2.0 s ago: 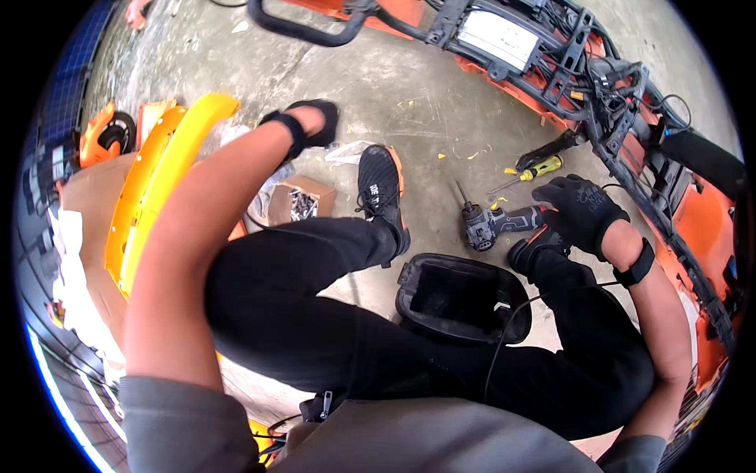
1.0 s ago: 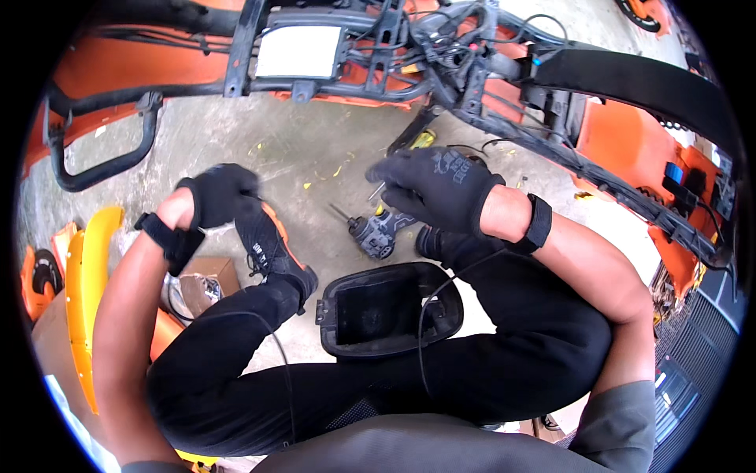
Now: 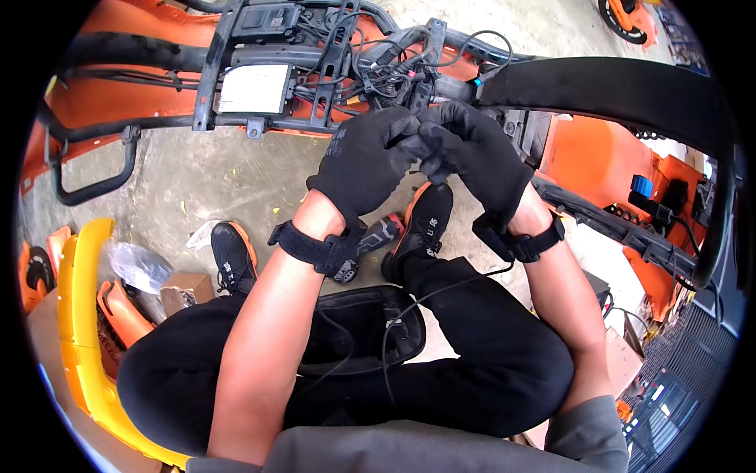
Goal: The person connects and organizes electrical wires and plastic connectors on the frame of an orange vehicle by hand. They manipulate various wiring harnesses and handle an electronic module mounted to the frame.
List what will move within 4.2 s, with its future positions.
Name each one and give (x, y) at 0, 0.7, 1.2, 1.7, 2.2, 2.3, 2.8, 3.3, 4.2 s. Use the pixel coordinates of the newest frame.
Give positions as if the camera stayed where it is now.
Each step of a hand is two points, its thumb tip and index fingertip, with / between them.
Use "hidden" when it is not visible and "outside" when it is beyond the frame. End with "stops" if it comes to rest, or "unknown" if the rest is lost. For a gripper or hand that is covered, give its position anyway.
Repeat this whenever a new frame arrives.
black wiring harness with plastic connector: (399, 73) (397, 93) (395, 85) (391, 94) (390, 90) stops
left hand: (418, 145)/(413, 141) (379, 95)/(377, 89) (383, 112)/(385, 93) (396, 112)/(388, 100) (395, 108)/(389, 96) (393, 109)/(388, 96) (388, 109)/(381, 94) stops
right hand: (425, 133)/(418, 128) (419, 102)/(407, 85) (413, 93)/(401, 85) (406, 107)/(400, 94) (397, 106)/(396, 98) (399, 104)/(396, 95) (399, 108)/(400, 100) stops

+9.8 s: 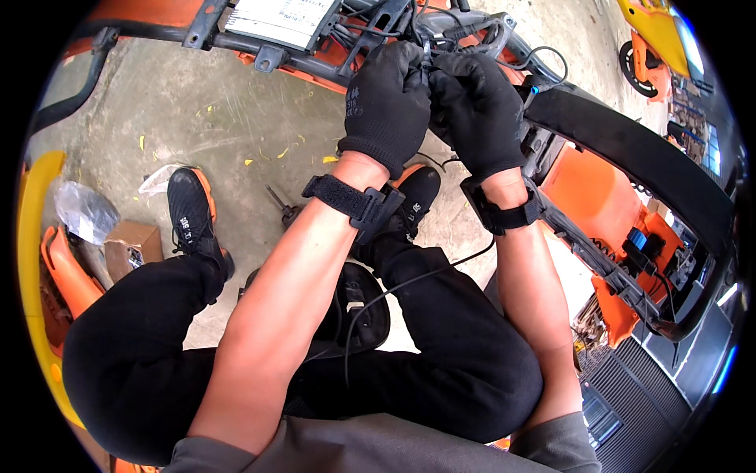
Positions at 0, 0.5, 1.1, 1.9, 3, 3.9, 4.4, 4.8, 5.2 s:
left hand: (419, 74)/(418, 59) (414, 75)/(417, 53) (425, 84)/(430, 65) (426, 78)/(434, 72) (432, 89)/(436, 65) (434, 85)/(434, 64) stops
right hand: (437, 85)/(445, 78) (443, 80)/(444, 70) (448, 85)/(449, 66) (451, 88)/(458, 68) (449, 85)/(450, 69) (440, 84)/(443, 80) (441, 90)/(445, 75) (449, 89)/(453, 73) (449, 88)/(456, 69)

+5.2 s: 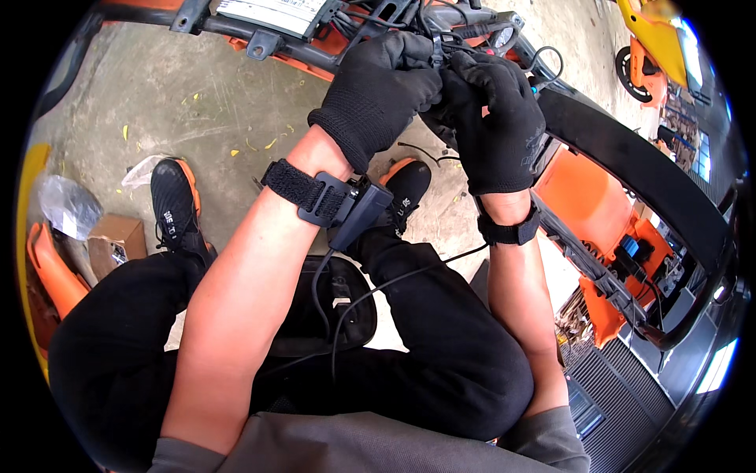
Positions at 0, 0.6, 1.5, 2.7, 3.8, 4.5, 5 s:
left hand: (440, 80)/(438, 63) (433, 83)/(433, 62) (429, 81)/(432, 65) (426, 79)/(434, 62) (432, 79)/(433, 65) (439, 73)/(435, 57) (426, 63)/(427, 43)
right hand: (452, 85)/(461, 66) (443, 85)/(458, 70) (441, 89)/(458, 81) (439, 87)/(455, 88) (445, 83)/(458, 82) (469, 64)/(461, 47) (469, 73)/(470, 52)

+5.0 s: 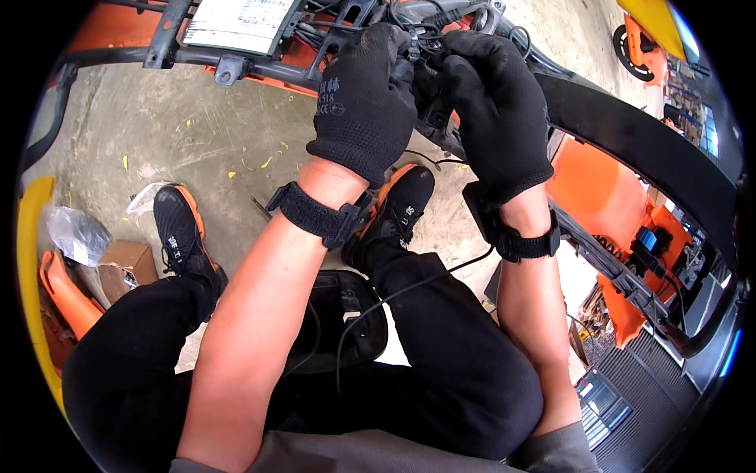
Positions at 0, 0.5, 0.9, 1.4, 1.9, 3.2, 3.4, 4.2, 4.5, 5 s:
right hand: (450, 68)/(448, 45) (429, 81)/(433, 59) (427, 74)/(437, 51) (431, 70)/(437, 54) (428, 69)/(432, 54) (427, 69)/(429, 68) (423, 70)/(426, 69) (418, 71)/(424, 67) (416, 72)/(423, 65) (420, 66)/(424, 66)

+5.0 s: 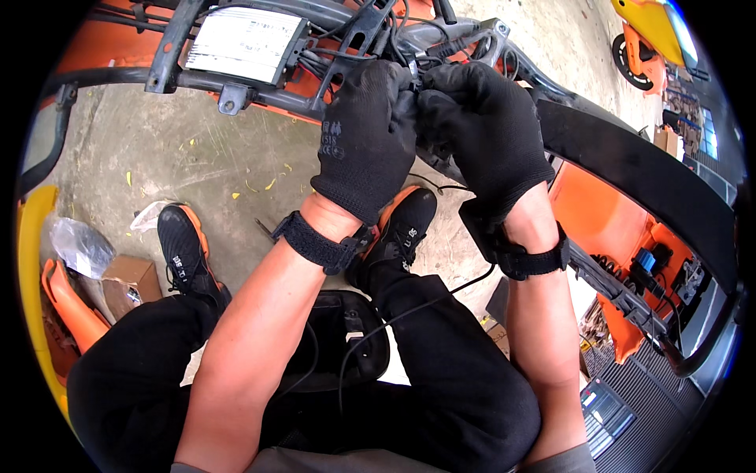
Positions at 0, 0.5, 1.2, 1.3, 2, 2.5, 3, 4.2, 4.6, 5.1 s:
left hand: (408, 101)/(404, 84) (405, 98)/(404, 79) (405, 98)/(404, 78) (405, 98)/(405, 79) (400, 108)/(404, 88) (411, 93)/(409, 77) (413, 94)/(409, 79) (376, 87)/(397, 76) (383, 80)/(403, 73) (387, 80)/(413, 74)
right hand: (426, 95)/(429, 94) (434, 101)/(428, 92) (426, 97)/(427, 96) (424, 97)/(426, 97) (424, 99)/(426, 93) (429, 96)/(429, 90) (428, 90)/(427, 81) (399, 96)/(423, 84) (400, 97)/(424, 91) (411, 95)/(431, 89)

